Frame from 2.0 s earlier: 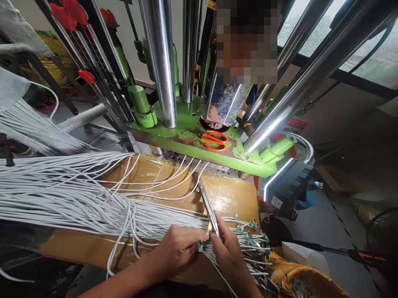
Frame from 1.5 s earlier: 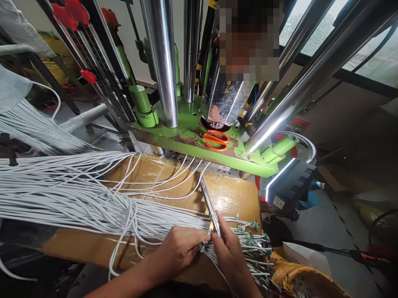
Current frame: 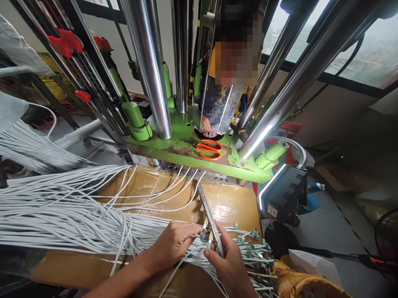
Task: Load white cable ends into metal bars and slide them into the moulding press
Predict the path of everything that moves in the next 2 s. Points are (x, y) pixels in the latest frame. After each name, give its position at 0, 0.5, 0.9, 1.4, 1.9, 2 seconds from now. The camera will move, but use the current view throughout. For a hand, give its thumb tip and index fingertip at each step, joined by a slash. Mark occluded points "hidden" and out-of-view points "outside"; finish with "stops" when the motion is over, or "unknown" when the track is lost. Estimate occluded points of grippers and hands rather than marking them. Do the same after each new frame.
small bunch of white cables: (182, 248) (182, 248) (178, 243) (183, 241) (184, 237) (184, 237)
left hand: (194, 235)/(204, 239) (196, 232)/(205, 234) (196, 217)/(194, 218) (199, 219)/(207, 218) (200, 217)/(208, 216) (201, 216)/(208, 216)

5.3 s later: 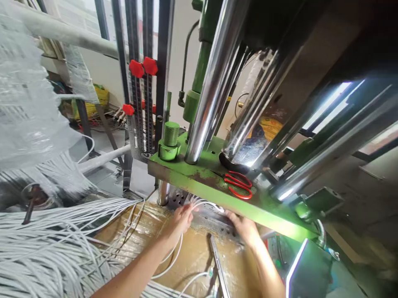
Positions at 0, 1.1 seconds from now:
metal bar with pegs: (215, 208) (248, 280)
small bunch of white cables: (182, 222) (129, 223)
left hand: (197, 203)/(199, 211) (137, 193)/(133, 204)
right hand: (226, 214)/(225, 216) outside

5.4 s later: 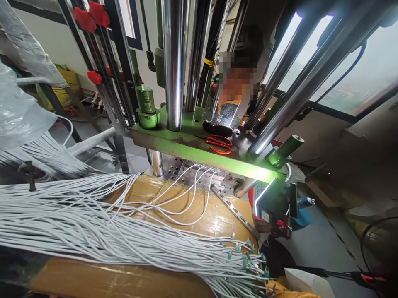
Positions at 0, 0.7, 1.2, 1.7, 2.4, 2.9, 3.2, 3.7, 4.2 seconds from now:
small bunch of white cables: hidden hidden hidden hidden hidden (176, 273) outside (169, 282) (167, 252)

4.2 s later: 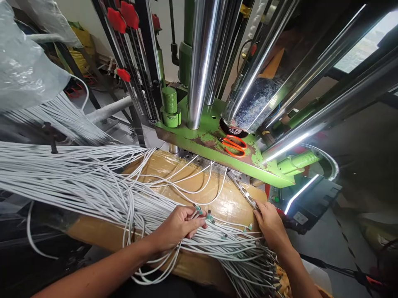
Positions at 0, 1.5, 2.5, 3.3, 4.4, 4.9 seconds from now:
metal bar with pegs: (246, 195) (225, 215) (226, 215) (225, 216) (224, 215) (233, 220)
small bunch of white cables: (183, 228) (200, 253) (196, 234) (189, 227) (198, 227) (204, 225)
left hand: (210, 221)/(207, 226) (218, 254)/(227, 248) (212, 229)/(223, 230) (212, 210)/(209, 206) (214, 210)/(222, 212) (219, 200)/(224, 200)
right hand: (258, 208)/(254, 202) (226, 242)/(228, 216) (221, 243)/(227, 218) (220, 241)/(225, 216) (220, 243)/(224, 215) (233, 251)/(235, 223)

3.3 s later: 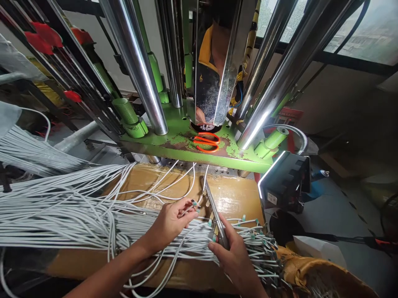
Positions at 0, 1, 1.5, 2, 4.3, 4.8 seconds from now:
metal bar with pegs: (216, 215) (215, 214) (225, 217) (225, 216) (218, 204) (218, 204)
small bunch of white cables: (178, 185) (178, 185) (178, 185) (178, 185) (184, 173) (180, 171)
small bunch of white cables: (174, 236) (185, 232) (189, 231) (193, 227) (190, 220) (190, 220)
left hand: (197, 212)/(195, 209) (200, 211)/(209, 212) (202, 200)/(208, 199) (208, 202)/(215, 203) (195, 162)/(195, 168) (192, 159)/(195, 163)
right hand: (210, 242)/(216, 215) (211, 244)/(214, 214) (224, 249)/(226, 219) (224, 248)/(225, 219) unknown

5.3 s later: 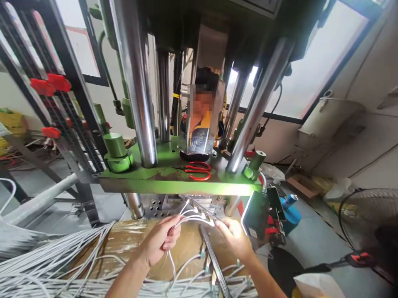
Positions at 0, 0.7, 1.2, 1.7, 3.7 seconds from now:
metal bar with pegs: (208, 214) (212, 242) (230, 245) stops
metal bar with pegs: (215, 263) (215, 263) (215, 263) (215, 263) (198, 201)
small bunch of white cables: (174, 227) (179, 264) (130, 246) (81, 227) hidden
small bunch of white cables: (188, 273) (188, 273) (188, 273) (188, 273) (172, 235)
left hand: (181, 216)/(184, 222) (189, 250)/(189, 259) unknown
right hand: (218, 222)/(218, 233) (228, 253)/(233, 272) (242, 269)/(240, 267) (239, 291)/(237, 283) (203, 196)/(204, 195)

